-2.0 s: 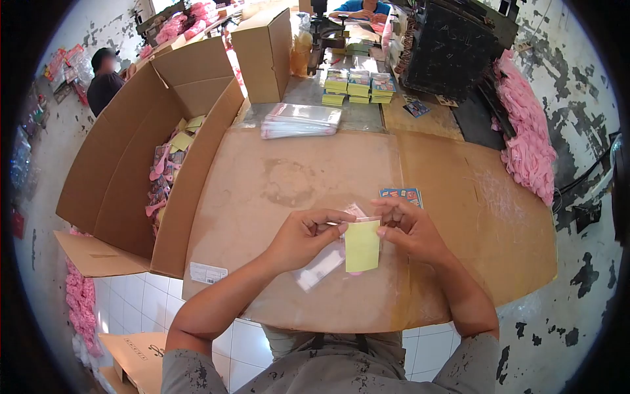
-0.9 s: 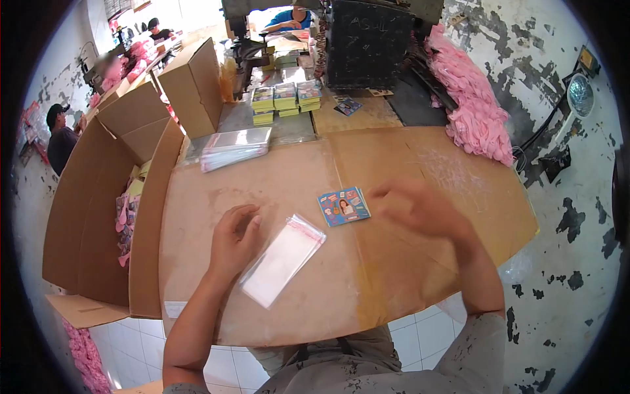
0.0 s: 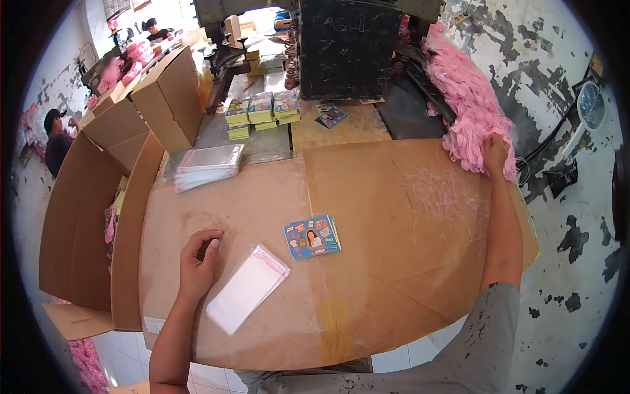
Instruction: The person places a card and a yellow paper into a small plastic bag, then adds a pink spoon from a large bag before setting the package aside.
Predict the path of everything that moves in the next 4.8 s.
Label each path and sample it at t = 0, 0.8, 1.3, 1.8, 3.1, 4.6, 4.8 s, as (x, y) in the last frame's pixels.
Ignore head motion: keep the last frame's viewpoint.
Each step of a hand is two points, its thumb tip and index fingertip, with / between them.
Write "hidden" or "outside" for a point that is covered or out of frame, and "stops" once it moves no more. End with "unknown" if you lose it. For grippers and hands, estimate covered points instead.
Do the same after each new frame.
large clear bag of pink spoons: (478, 146) (335, 258) (159, 295) (172, 268) (160, 254) (165, 252) (166, 252)
left hand: (216, 243)/(219, 236) (196, 247)/(193, 227) (179, 282)/(161, 247) (261, 293)/(263, 267) (208, 270)/(209, 259) (234, 280)/(231, 271) (231, 279)/(230, 270)
right hand: (485, 136)/(488, 137) (344, 139)/(334, 153) (192, 212)/(193, 205) (293, 266)/(254, 233) (256, 264)/(242, 259) (252, 255)/(251, 249) (256, 247)/(251, 252)

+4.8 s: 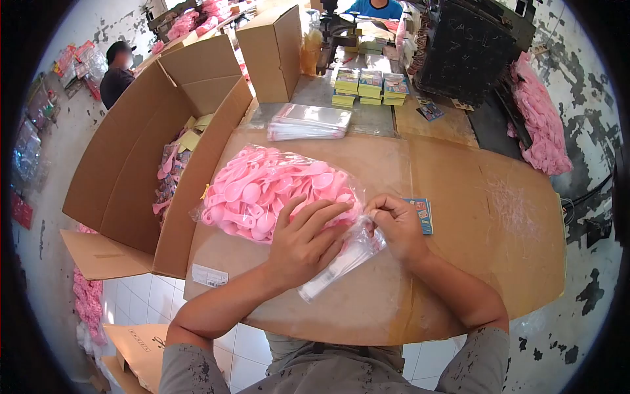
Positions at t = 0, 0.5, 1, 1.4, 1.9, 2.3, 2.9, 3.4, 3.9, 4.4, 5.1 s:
large clear bag of pink spoons: (278, 194) (277, 194) (289, 196) (284, 196) (284, 189) (298, 187) (308, 184) (309, 186) (301, 187) stops
pink plastic spoon: hidden hidden hidden hidden hidden hidden hidden hidden (410, 183) (436, 111) (436, 111)
pink plastic spoon: hidden hidden hidden hidden hidden hidden hidden (415, 208) (415, 208) (415, 208) (431, 174)
left hand: (339, 239)/(343, 229) (334, 244)/(341, 233) (331, 252)/(335, 246) (330, 263)/(333, 267) (315, 252)/(323, 256) (224, 183)/(219, 191) (193, 143)/(205, 139) (221, 175)/(221, 157) stops
right hand: (371, 212)/(365, 216) (369, 217)/(364, 207) (397, 201)/(399, 191) (358, 239)/(368, 198) (369, 192)/(362, 120) (393, 185)/(381, 159) (398, 191)/(391, 161) (405, 187)/(392, 164) (426, 186)/(427, 176) (430, 211)/(430, 200) (432, 190)/(429, 181)

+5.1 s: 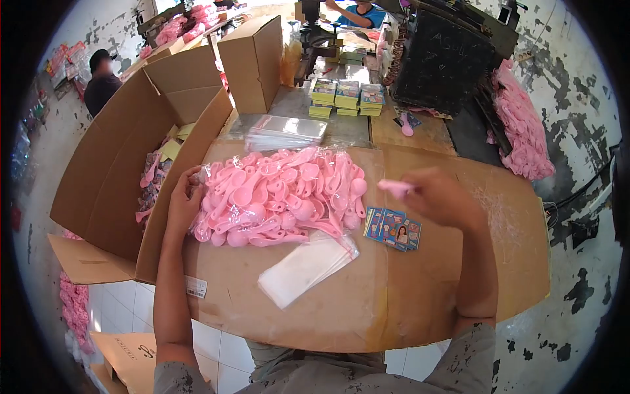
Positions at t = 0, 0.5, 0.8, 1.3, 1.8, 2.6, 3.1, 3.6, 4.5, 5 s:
pink plastic spoon: (396, 186) (434, 143) stops
pink plastic spoon: hidden hidden (366, 192) (361, 202) (398, 139) (413, 149) stops
pink plastic spoon: hidden hidden hidden hidden hidden (365, 206) (374, 196) (377, 204) (425, 144) (425, 144)
right hand: (403, 200)/(401, 191) (363, 189)/(361, 164) (372, 193)/(364, 168) (371, 205)/(356, 191) (426, 145)/(422, 130) (363, 183)/(363, 177) (380, 173)/(375, 165) (367, 192)/(370, 178) (371, 183)/(368, 166) (378, 204)/(370, 194)

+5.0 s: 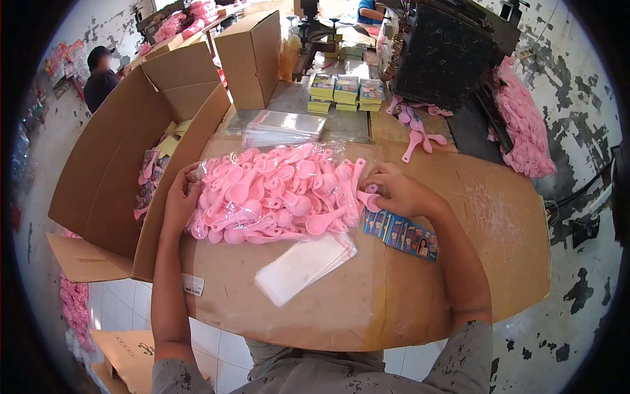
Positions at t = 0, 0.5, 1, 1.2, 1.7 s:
pink plastic spoon: (370, 201) (384, 189) (413, 121) (413, 121) hidden
pink plastic spoon: hidden (368, 195) (368, 195) (366, 195) (400, 119)
right hand: (377, 201)/(369, 191) (395, 190)/(389, 186) (405, 163)/(394, 144) (378, 191)/(359, 182) (398, 158)/(391, 146)

